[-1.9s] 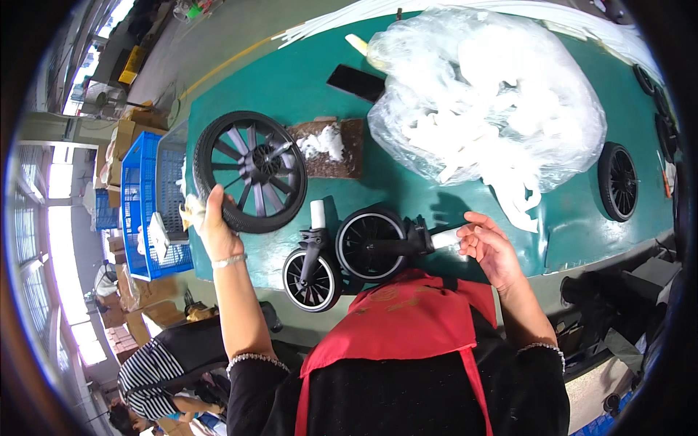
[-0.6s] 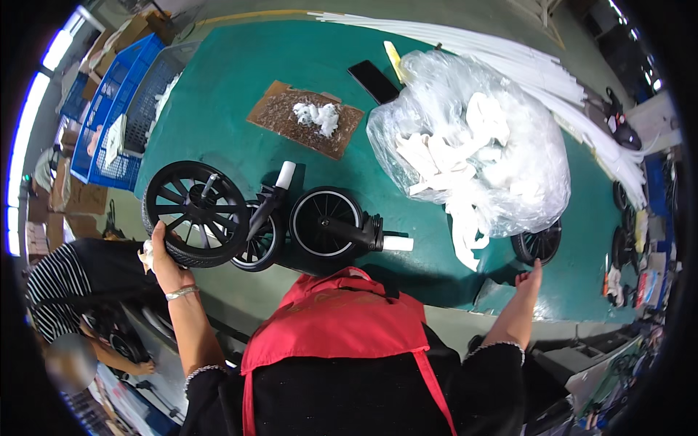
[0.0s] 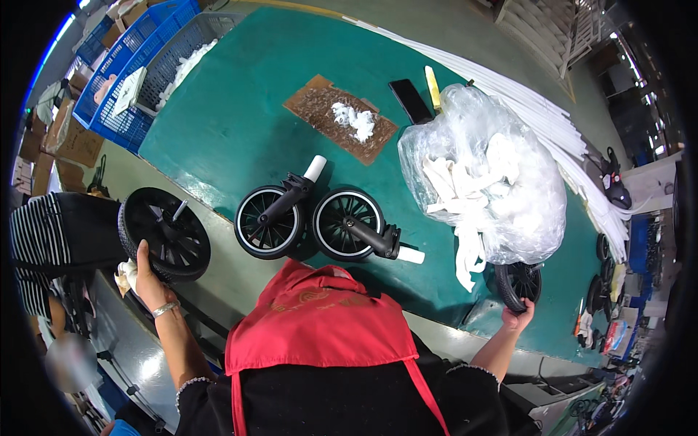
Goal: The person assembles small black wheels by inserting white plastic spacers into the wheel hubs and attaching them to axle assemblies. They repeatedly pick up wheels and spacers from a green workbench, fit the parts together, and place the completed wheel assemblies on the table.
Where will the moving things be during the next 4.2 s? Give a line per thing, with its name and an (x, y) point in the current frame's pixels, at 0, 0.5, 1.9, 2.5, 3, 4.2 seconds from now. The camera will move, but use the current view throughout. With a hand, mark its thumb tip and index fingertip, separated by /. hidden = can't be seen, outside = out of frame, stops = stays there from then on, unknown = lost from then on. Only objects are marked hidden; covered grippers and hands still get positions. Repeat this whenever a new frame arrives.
large black spoked wheel: (166, 233) (177, 264) (201, 182) (186, 138) stops
large black spoked wheel: (518, 282) (549, 134) (275, 124) (255, 143) stops
stained white rag: (125, 277) (146, 308) (175, 234) (163, 207) (168, 190) (332, 212)
left hand: (145, 242)/(144, 241) (157, 278)/(155, 276) (168, 200)/(178, 203) (172, 185)/(178, 186) (194, 174)/(194, 164) (367, 217)/(366, 200)
right hand: (530, 299)/(529, 300) (516, 172)/(537, 173) (306, 115)/(309, 116) (392, 176)/(391, 166) (498, 202)/(508, 193) (527, 215)/(536, 202)

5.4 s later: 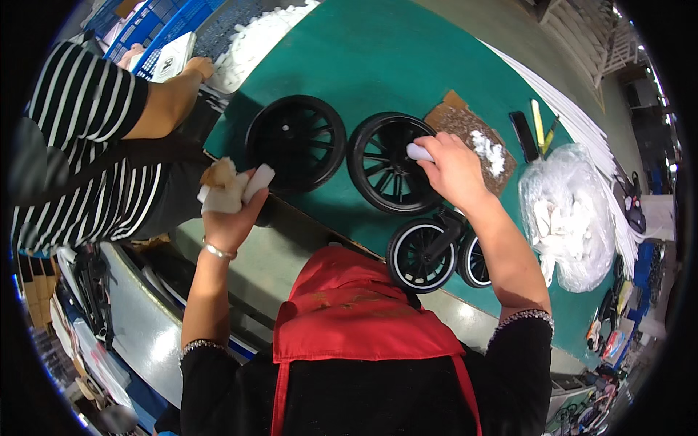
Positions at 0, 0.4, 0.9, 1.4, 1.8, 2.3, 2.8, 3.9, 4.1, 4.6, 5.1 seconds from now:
large black spoked wheel: (296, 143) (296, 143) (296, 143) (298, 145) (296, 162) (262, 157) (270, 128) (353, 71) stops
large black spoked wheel: (395, 162) (395, 162) (395, 162) (402, 164) (350, 137) (315, 160) (321, 130) (331, 66) stops
caster wheel with white-capped stem: (425, 252) (425, 252) (425, 252) (425, 252) (425, 252) (425, 252) (425, 252) (432, 251) (406, 235) (289, 139) hidden
caster wheel with white-capped stem: (474, 259) (474, 259) (474, 259) (474, 259) (474, 259) (474, 259) (474, 259) (474, 257) (474, 250) (365, 210) (346, 199)
white plastic spacer: (258, 182) (279, 120) (287, 127) (291, 131) (287, 151) (298, 123) (310, 96) (327, 35) (327, 35) hidden hidden
white plastic spacer: (419, 153) (411, 152) (411, 153) (411, 153) (317, 164) hidden hidden hidden hidden hidden hidden
stained white rag: (222, 186) (245, 107) (278, 110) (236, 192) (254, 214) (255, 206) (258, 171) (386, 207) (346, 198) (354, 191) (365, 181)
left hand: (264, 190)/(254, 170) (281, 129)/(266, 120) (298, 138)/(290, 117) (274, 170)/(259, 185) (286, 191)/(283, 202) (282, 181)/(285, 189) (289, 148)/(290, 147) (406, 237)/(401, 209) (370, 215)/(358, 200) (265, 133)/(253, 125) (381, 202)/(382, 180)
right hand: (429, 162)/(424, 146) (422, 158)/(420, 149) (412, 167)/(410, 154) (437, 174)/(442, 172) (362, 193)/(370, 161) (317, 229)/(309, 200) (315, 192)/(309, 171) (502, 280)/(510, 286) (479, 264)/(502, 264) (375, 213)/(411, 194) (408, 362)/(420, 362)

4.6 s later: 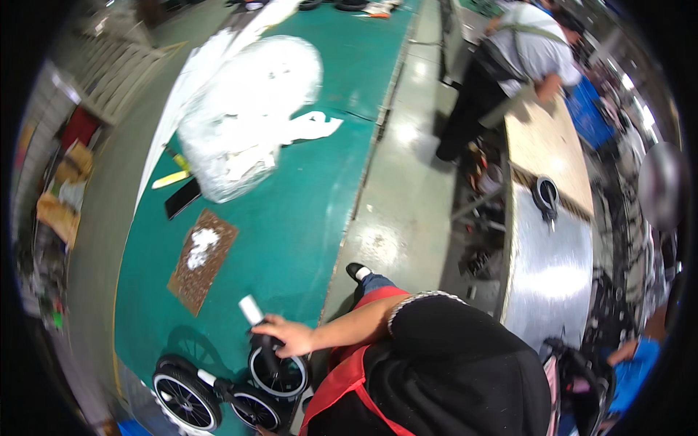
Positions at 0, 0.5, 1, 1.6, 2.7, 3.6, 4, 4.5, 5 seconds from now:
caster wheel with white-capped stem: (276, 365) (270, 384) (270, 384) (270, 384) (270, 384) (270, 384) (270, 384) (270, 384) hidden
caster wheel with bare metal stem: (545, 198) (545, 198) (541, 198) (505, 207) (318, 271) (274, 318) (280, 314) (280, 304) (247, 290)
caster wheel with bare metal stem: hidden hidden (537, 117) (537, 117) (521, 211) (336, 204) (344, 211) (299, 194) (339, 187)
stained white rag: (265, 374) (248, 379) (397, 278) (474, 245) (312, 329) (256, 308) (256, 312) (256, 306) (214, 284)
left hand: (254, 420)/(252, 427) (262, 362)/(246, 362) (411, 275)/(406, 260) (467, 209)/(476, 228) (299, 304)/(299, 303) (296, 294)/(257, 297) (291, 288)/(254, 301) (284, 279)/(248, 291) (242, 262)/(225, 277)
right hand: (280, 351)/(254, 326) (437, 253)/(436, 238) (531, 218)/(534, 209) (491, 244)/(491, 228) (519, 216)/(525, 210) (302, 183)/(297, 160) (289, 212)/(272, 189) (246, 227)/(231, 212) (262, 217)/(243, 196)

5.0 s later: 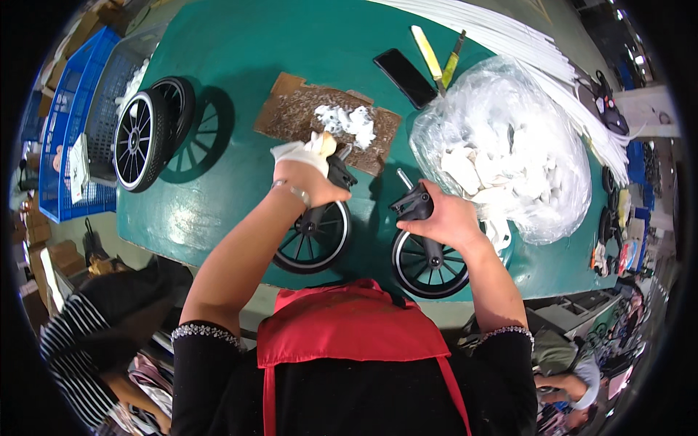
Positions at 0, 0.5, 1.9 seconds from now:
caster wheel with bare metal stem: (312, 227) (307, 212) (292, 281)
caster wheel with bare metal stem: (431, 255) (420, 276) (384, 253)
stained white rag: (305, 154) (322, 139) (291, 206)
left hand: (344, 195)/(318, 164) (344, 191)/(320, 160) (319, 269)/(324, 208)
right hand: (405, 225)/(426, 183) (420, 250)/(444, 214) (380, 264)/(414, 218)

